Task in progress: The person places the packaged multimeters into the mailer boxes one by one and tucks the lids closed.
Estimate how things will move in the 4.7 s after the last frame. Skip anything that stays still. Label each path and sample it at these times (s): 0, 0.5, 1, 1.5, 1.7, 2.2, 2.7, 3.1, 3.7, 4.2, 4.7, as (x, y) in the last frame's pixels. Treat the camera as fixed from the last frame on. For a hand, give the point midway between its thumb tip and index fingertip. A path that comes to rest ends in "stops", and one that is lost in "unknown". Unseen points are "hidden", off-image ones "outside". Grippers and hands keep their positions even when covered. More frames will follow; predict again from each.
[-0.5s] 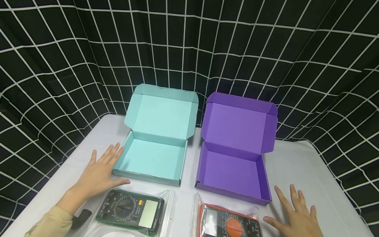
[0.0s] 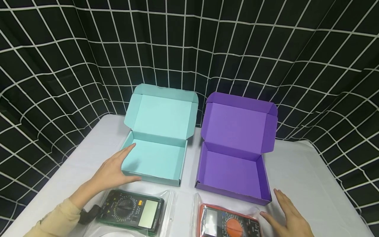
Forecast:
left hand: (142, 161) (163, 164) (180, 170) (196, 170) (199, 170) (202, 172) stops
right hand: (272, 201) (266, 205) (248, 212) (238, 216) (235, 225) (224, 225) (224, 226) (224, 226) (223, 225) (224, 225) (229, 224)

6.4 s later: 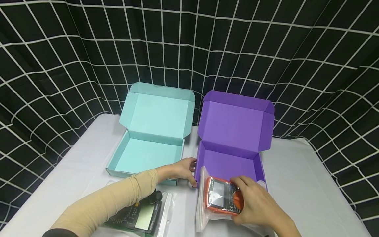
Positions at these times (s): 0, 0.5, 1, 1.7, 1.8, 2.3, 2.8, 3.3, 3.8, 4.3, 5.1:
red multimeter in plastic bag: (236, 199) (237, 194) (237, 190) (240, 179) (241, 177) (237, 168) (234, 163) (231, 162) (231, 164) (229, 167) (228, 167)
right hand: (236, 199) (236, 193) (238, 189) (241, 179) (240, 176) (237, 168) (234, 163) (232, 161) (231, 163) (229, 167) (228, 167)

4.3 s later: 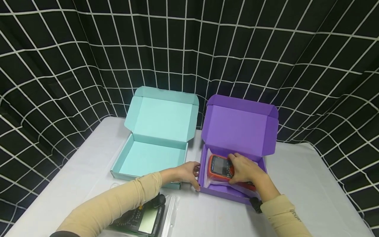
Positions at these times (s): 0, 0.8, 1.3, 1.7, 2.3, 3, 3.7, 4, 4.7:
left hand: (204, 178) (204, 177) (204, 177) (204, 177) (207, 146) (208, 130) (208, 133) (207, 138) unknown
right hand: (233, 170) (232, 171) (231, 171) (232, 171) (255, 138) (285, 143) (287, 147) (288, 153) unknown

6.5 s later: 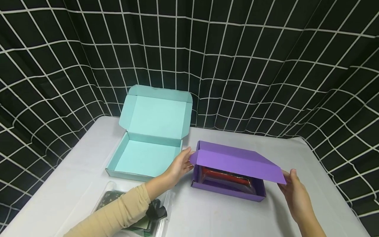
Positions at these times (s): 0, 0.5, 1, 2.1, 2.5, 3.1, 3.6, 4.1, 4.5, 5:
left hand: (197, 151) (198, 157) (202, 169) (199, 189) (198, 187) (198, 192) (198, 185) stops

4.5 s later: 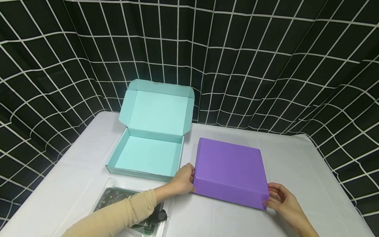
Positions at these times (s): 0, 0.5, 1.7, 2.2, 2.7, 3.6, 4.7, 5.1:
left hand: (199, 182) (198, 182) (202, 183) (186, 191) (146, 215) (141, 214) stops
right hand: (269, 194) (268, 195) (269, 192) (269, 190) (274, 181) (250, 174) (193, 170) (180, 172)

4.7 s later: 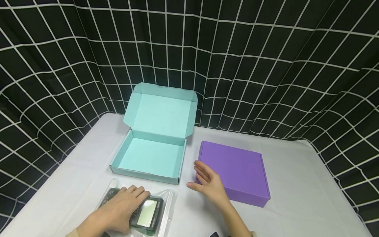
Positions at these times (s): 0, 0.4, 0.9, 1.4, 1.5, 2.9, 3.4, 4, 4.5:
green multimeter in plastic bag: (130, 210) (130, 210) (130, 210) (129, 209) (130, 209) (126, 208) (125, 201) (128, 190) (130, 174)
left hand: (144, 214) (144, 213) (144, 213) (143, 212) (143, 213) (144, 216) (138, 206) (138, 191) (139, 175)
right hand: (195, 172) (183, 173) (181, 168) unknown

